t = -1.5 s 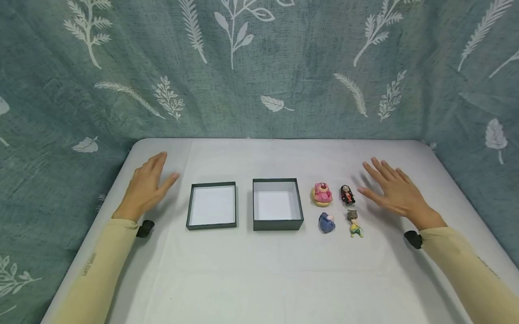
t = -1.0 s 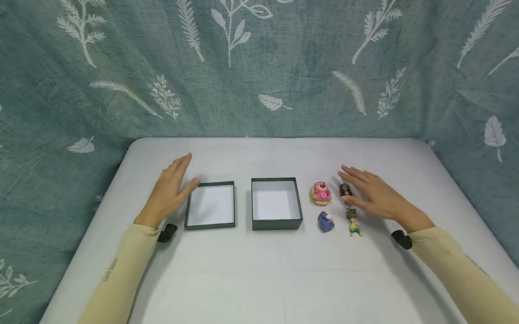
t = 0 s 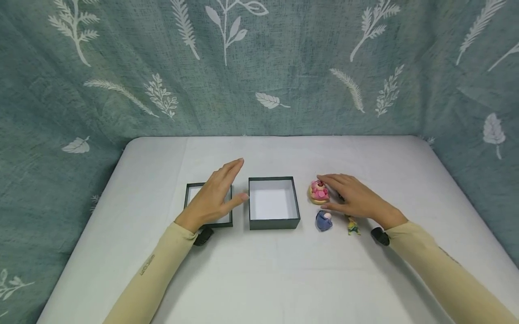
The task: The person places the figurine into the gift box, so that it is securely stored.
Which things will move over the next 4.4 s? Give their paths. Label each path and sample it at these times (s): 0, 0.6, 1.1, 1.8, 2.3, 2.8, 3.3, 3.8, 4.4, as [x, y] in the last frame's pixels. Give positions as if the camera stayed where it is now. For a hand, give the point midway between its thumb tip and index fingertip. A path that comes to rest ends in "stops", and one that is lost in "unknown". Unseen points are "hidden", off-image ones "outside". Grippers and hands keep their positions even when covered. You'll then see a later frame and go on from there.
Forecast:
pink bear figurine: [319, 192] [319, 192] [319, 192] [319, 190] [319, 190] [319, 191] [319, 189] [319, 183] [306, 182]
left hand: [252, 175] [263, 193] [266, 197] stops
right hand: [324, 191] [323, 191] [323, 191] [323, 191] [323, 191] [323, 191] [323, 190] [324, 185] [311, 183]

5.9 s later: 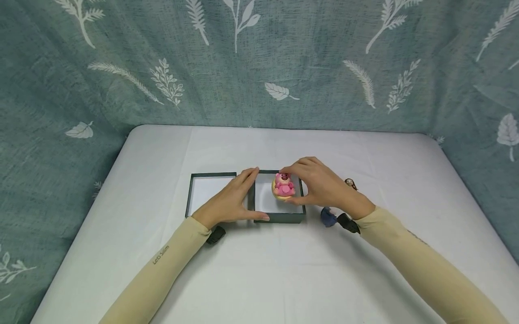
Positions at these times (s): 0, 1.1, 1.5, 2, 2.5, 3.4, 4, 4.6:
pink bear figurine: [283, 186] [269, 193] [268, 193] [266, 196] stops
right hand: [289, 186] [274, 193] [274, 193] [271, 195] [271, 197] [271, 198] [271, 192] [284, 190]

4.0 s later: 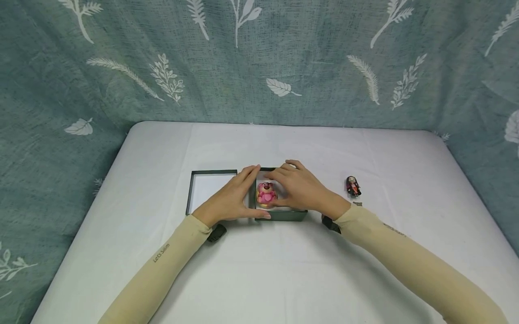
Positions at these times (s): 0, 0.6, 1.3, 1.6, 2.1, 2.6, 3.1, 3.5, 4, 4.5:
right hand: [272, 191] [286, 189] [334, 202] [340, 210] [337, 214] [332, 211] stops

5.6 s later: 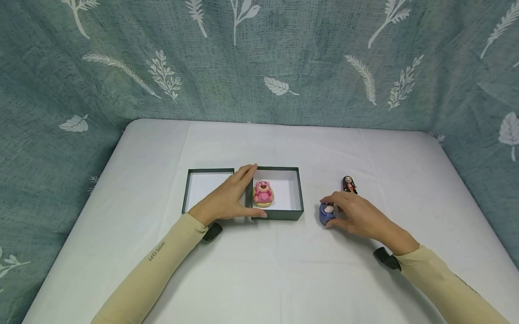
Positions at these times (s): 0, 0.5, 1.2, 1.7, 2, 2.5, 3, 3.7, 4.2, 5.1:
blue figurine: [328, 213] [325, 202] [304, 187] [274, 190] [265, 195] [263, 199] [263, 203] stops
right hand: [328, 214] [326, 204] [306, 190] [278, 192] [269, 197] [268, 199] [268, 203] stops

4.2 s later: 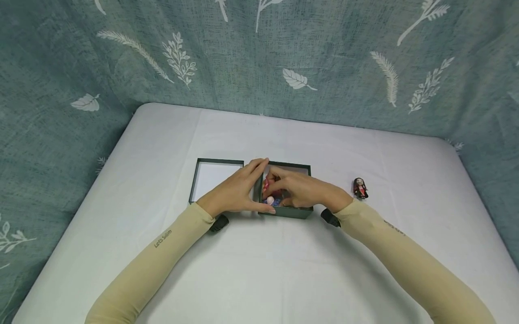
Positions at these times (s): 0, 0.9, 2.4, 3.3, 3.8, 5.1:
right hand: [278, 203] [278, 203] [295, 195] [308, 190] [350, 170] [358, 184]

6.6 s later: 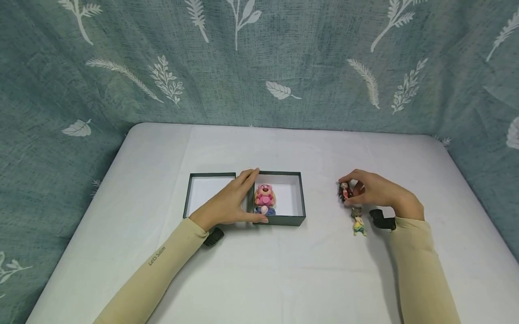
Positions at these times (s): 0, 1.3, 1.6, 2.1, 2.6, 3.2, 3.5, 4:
black and red girl figurine: [345, 192] [347, 190] [347, 183] [345, 179] [342, 179] [334, 180] [321, 176] [300, 182]
right hand: [345, 190] [345, 190] [347, 185] [344, 180] [343, 180] [336, 181] [325, 178] [304, 184]

